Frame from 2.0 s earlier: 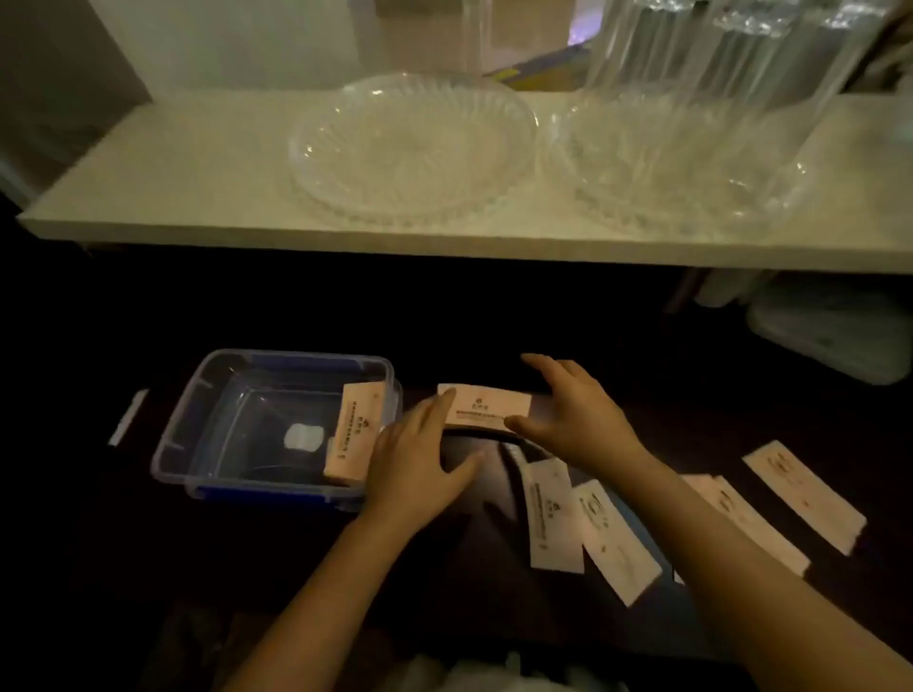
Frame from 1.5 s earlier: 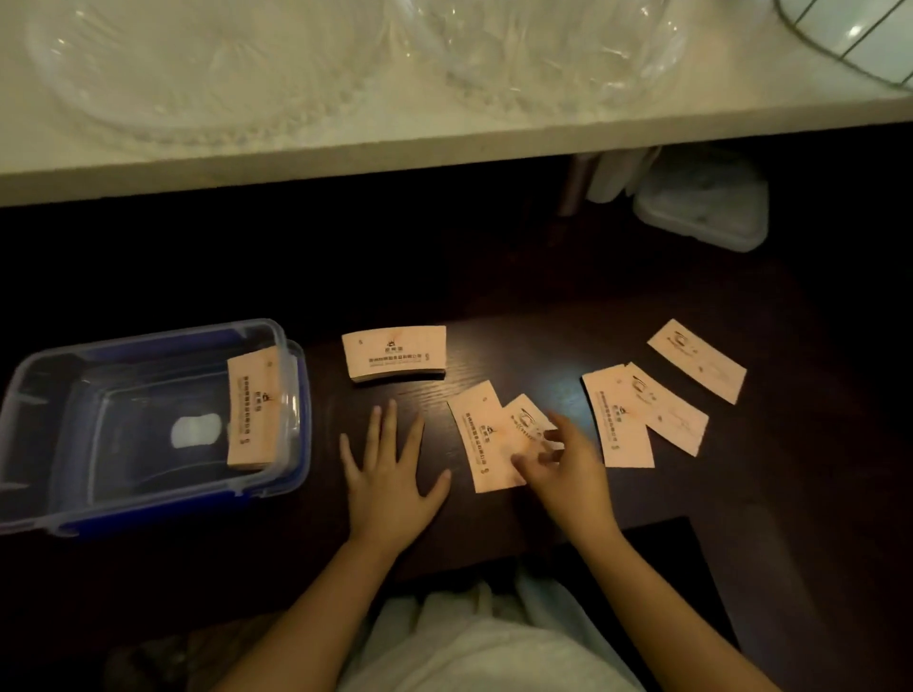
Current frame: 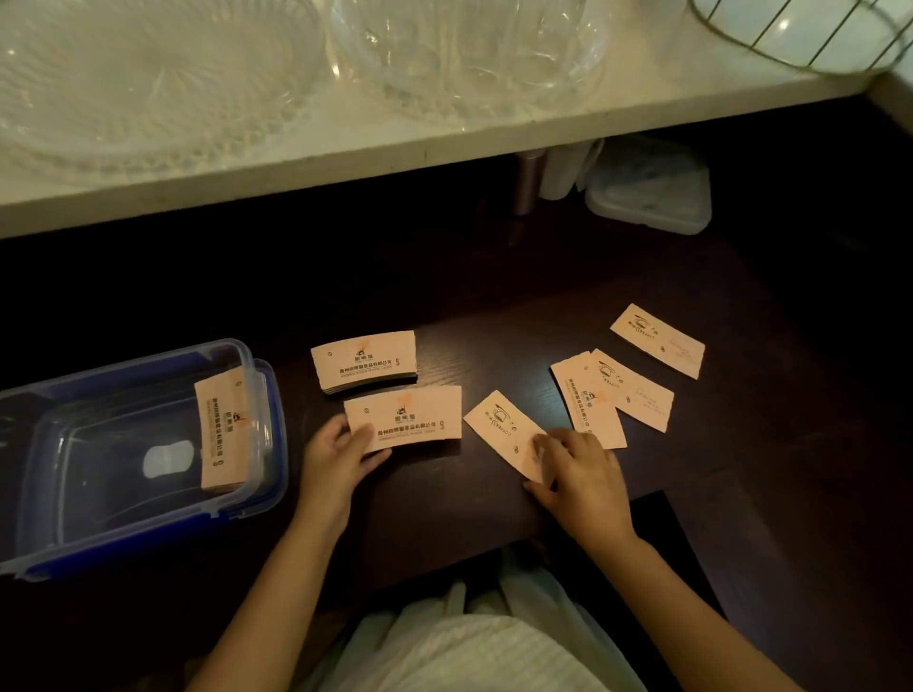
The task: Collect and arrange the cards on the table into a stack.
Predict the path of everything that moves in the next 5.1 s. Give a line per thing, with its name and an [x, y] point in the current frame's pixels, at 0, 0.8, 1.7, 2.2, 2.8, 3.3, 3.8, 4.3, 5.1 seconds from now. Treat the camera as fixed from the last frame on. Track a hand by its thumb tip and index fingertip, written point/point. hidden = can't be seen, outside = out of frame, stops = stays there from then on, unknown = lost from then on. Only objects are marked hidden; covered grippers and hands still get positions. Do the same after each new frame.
pink printed card: [405, 417] [469, 366] [447, 365] [474, 348] [452, 349] [456, 335] [485, 316] [439, 325] [414, 315]
pink printed card: [509, 435] [530, 397] [492, 378] [487, 350] [494, 341] [493, 322] [532, 299] [495, 303] [459, 292]
pink printed card: [586, 401] [586, 401] [588, 389] [516, 378] [484, 378] [486, 365] [509, 334] [482, 333] [457, 319]
pink printed card: [631, 390] [631, 390] [631, 390] [631, 390] [617, 384] [607, 349] [515, 381] [481, 374] [467, 338]
pink printed card: [658, 340] [658, 340] [658, 340] [658, 340] [658, 340] [658, 340] [658, 340] [651, 337] [477, 373]
left hand: [369, 426]/[371, 410] [441, 397]/[441, 374] [421, 401]/[423, 385] [448, 386]/[454, 372] [428, 396]/[423, 376] [433, 382]/[429, 363] [463, 373]/[459, 350] [432, 378]/[423, 358] [412, 373]/[401, 351]
right hand: [528, 486]/[538, 443] [535, 400]/[524, 384] [583, 426]/[618, 399] [529, 418]/[531, 356] [629, 419]/[639, 377] [628, 367]/[630, 351] [533, 382]/[536, 365] [667, 372]/[676, 331] [509, 368]/[512, 326]

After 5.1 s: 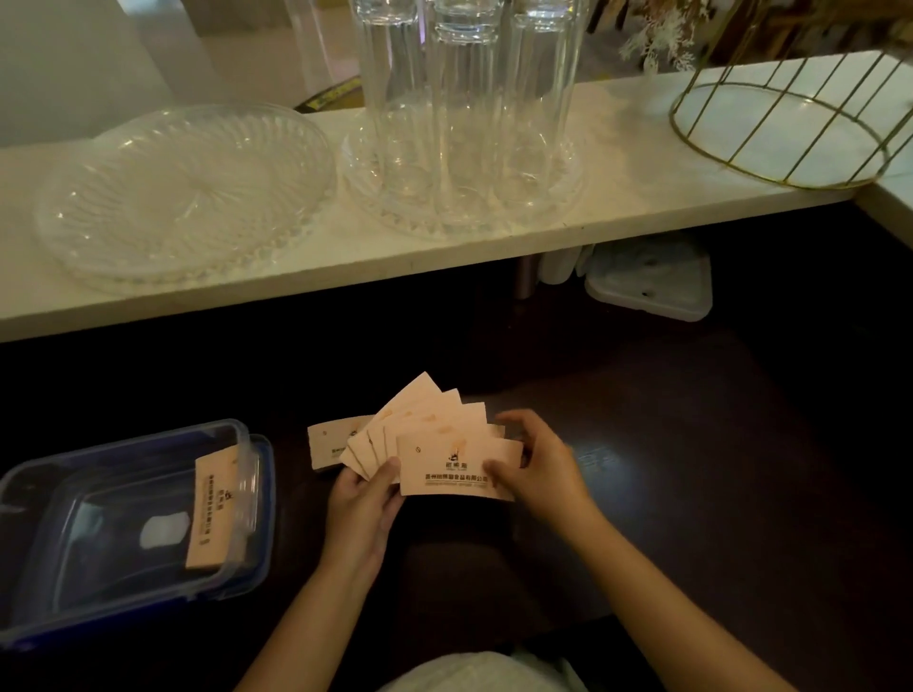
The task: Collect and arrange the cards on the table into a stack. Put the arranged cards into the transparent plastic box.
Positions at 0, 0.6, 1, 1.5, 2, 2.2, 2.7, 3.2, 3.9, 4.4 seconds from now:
pink printed card: [458, 465] [403, 466] [388, 434] [379, 432] hidden hidden hidden hidden hidden hidden
stack of pink cards: [340, 441] [340, 441] [352, 435] [367, 428] [386, 447] [402, 457] [444, 476] [452, 478] [452, 483] [430, 459]
left hand: [393, 462]/[386, 438] [355, 481]/[350, 458] [346, 443]/[347, 423] [339, 442]/[310, 430] [359, 472]/[340, 438] [369, 460]/[337, 429] [395, 477]/[393, 462] [425, 518]/[401, 472] [441, 499]/[445, 454] [429, 474]/[415, 452]
right hand: [487, 464]/[492, 422] [432, 457]/[424, 441] [402, 424]/[405, 414] [392, 424]/[404, 412] [411, 463]/[418, 395] [433, 475]/[448, 400] [476, 495]/[476, 436] [487, 492]/[488, 436] [480, 500]/[467, 460] [433, 462]/[432, 447]

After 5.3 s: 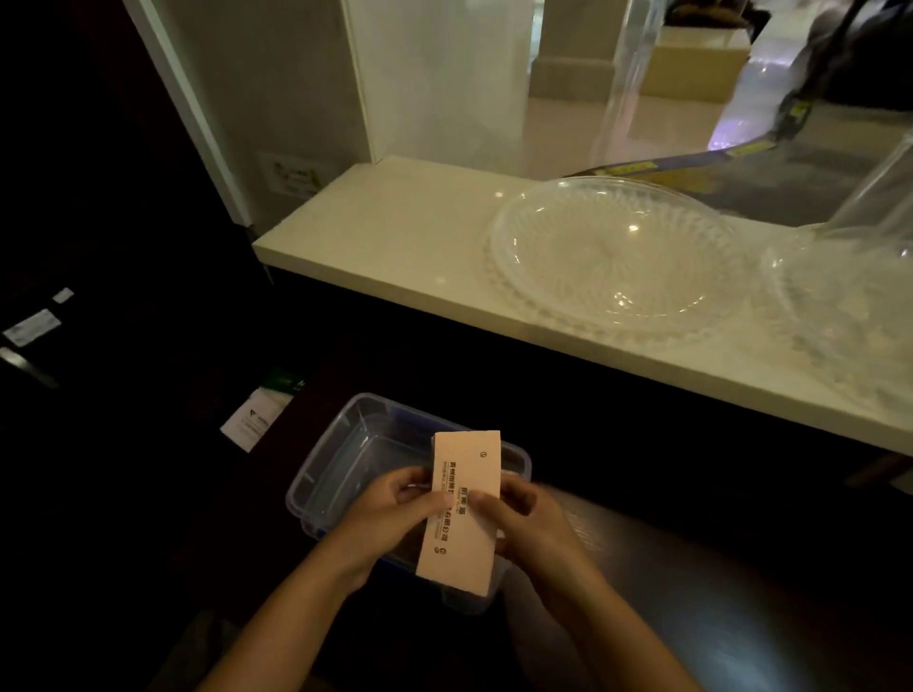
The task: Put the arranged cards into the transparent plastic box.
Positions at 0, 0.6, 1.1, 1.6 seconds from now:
stack of pink cards: [461, 509] [413, 486] [430, 499] [424, 501]
left hand: [448, 495]/[447, 473] [422, 479]/[421, 471] [432, 487]/[435, 488] [408, 441]/[406, 429]
right hand: [468, 494]/[472, 477] [473, 545]/[478, 526] [470, 541]/[475, 523] [462, 504]/[467, 488]

